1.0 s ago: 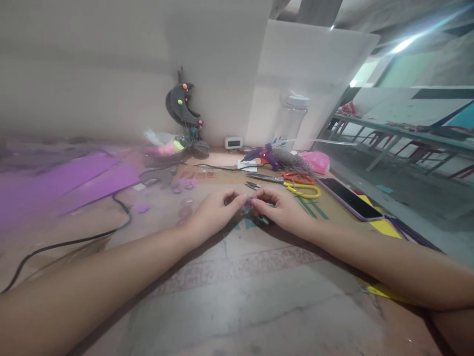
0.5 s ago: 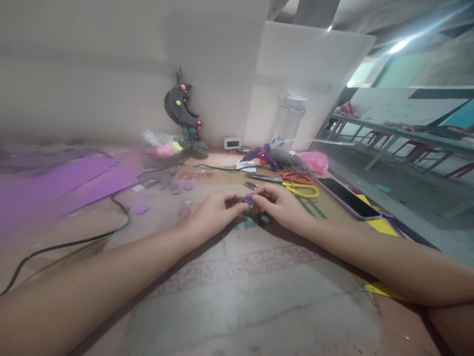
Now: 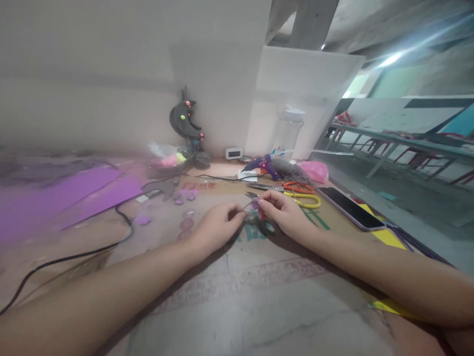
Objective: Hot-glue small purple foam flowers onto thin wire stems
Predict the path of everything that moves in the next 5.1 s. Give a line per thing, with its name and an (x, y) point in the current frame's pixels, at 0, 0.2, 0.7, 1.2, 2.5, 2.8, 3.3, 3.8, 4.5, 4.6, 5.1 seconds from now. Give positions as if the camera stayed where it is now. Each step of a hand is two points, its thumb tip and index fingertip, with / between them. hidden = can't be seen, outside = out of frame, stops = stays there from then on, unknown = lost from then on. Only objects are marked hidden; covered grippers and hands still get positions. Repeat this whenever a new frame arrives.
purple foam flower on a wire stem: (255, 204) (254, 203) (251, 208) (253, 208) (252, 205) (251, 205) (250, 212) (248, 204) (245, 201) (244, 202) (248, 205)
pink thread snips: (254, 196) (254, 196) (254, 196) (254, 196) (254, 196) (254, 196) (254, 196) (259, 197) (261, 183) (260, 189) (262, 196)
left hand: (245, 213)/(244, 222) (234, 211)/(241, 197) (247, 205)/(244, 218) (251, 209)/(251, 212) (251, 211)/(251, 214) (247, 211)/(250, 214) (248, 210)/(249, 218) (246, 205)/(242, 214) (242, 199)/(239, 211) (242, 200)/(240, 210) (245, 204)/(241, 215)
right hand: (256, 201)/(260, 207) (255, 201)/(259, 207) (254, 206)/(256, 211) (253, 207)/(254, 211) (253, 206)/(255, 212) (253, 204)/(257, 211) (254, 210)/(256, 216) (260, 198)/(257, 192) (266, 189)/(266, 188) (262, 195)/(266, 194) (259, 203)/(260, 203)

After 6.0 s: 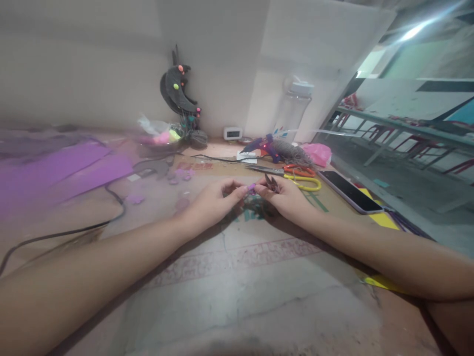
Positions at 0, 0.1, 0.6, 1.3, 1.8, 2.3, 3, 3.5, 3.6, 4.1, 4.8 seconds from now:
purple foam flower on a wire stem: (251, 188) (252, 187) (249, 188) (251, 188) (250, 188) (244, 183) (245, 184) (245, 184) (245, 184) (243, 181) (243, 180)
pink thread snips: (272, 184) (272, 184) (271, 185) (274, 183) (272, 185) (261, 182) (259, 185) (259, 184) (258, 183) (261, 180) (261, 180)
left hand: (252, 188)/(251, 196) (252, 190)/(249, 198) (244, 183)/(242, 199) (246, 189)/(245, 198) (249, 191)/(247, 199) (242, 185)/(240, 193) (243, 188)/(239, 195) (243, 187)/(240, 196) (243, 186)/(239, 194) (240, 182)/(238, 189) (242, 183)/(239, 190)
right hand: (254, 187)/(257, 194) (254, 186)/(257, 193) (253, 187)/(257, 196) (256, 184)/(254, 190) (251, 187)/(255, 195) (262, 187)/(256, 177) (259, 189)/(255, 182) (259, 188)/(254, 182) (261, 186)/(255, 178) stops

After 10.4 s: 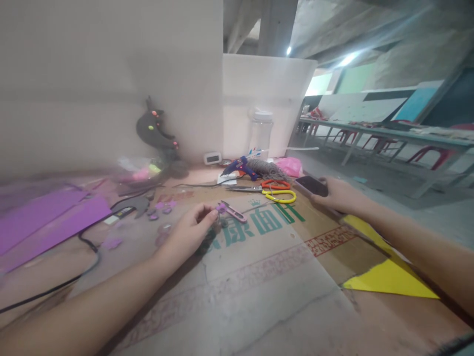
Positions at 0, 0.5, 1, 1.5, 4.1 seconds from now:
smartphone in a lilac case: (313, 187) (295, 206) (300, 206) (296, 204) hidden
right hand: (309, 195)/(315, 184) (292, 206)/(292, 190) (306, 190)/(299, 197) (295, 221)/(290, 186) unknown

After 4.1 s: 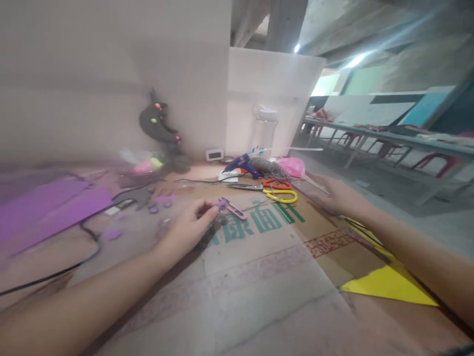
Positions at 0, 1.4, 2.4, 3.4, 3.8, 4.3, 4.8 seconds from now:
purple foam flower on a wire stem: (222, 205) (217, 201) stops
pink thread snips: (234, 210) (233, 209) (238, 184) (235, 198) (232, 200) stops
left hand: (219, 207)/(216, 215) (217, 203)/(216, 211) (216, 201)/(215, 209) (214, 198)/(211, 210) (216, 200)/(211, 212) (219, 203)/(214, 214) (219, 203)/(215, 215)

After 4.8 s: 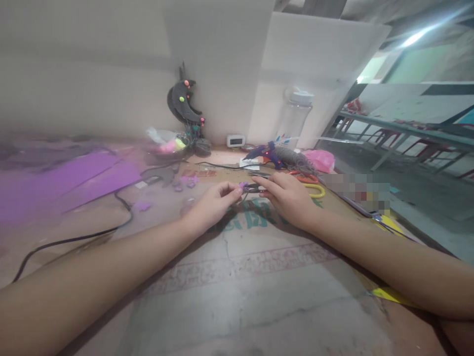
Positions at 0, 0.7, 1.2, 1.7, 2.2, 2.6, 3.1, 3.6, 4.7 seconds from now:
purple foam flower on a wire stem: (244, 186) (244, 186) (243, 185) (244, 186) (250, 193) stops
pink thread snips: (257, 188) (256, 189) (264, 184) (257, 196) (255, 200) stops
left hand: (246, 189)/(239, 200) (247, 189)/(239, 200) (243, 186)/(238, 198) (243, 187)/(242, 194) (250, 195)/(245, 206) (251, 194)/(248, 202) (252, 198)/(248, 207) (249, 193)/(247, 206) (252, 196)/(249, 201)
right hand: (261, 191)/(253, 180) (261, 194)/(252, 184) (265, 189)/(256, 176) (260, 187)/(254, 183) (255, 192)/(256, 200) (256, 193)/(254, 199) (254, 197)/(252, 202) (254, 194)/(255, 199) (252, 197)/(250, 202)

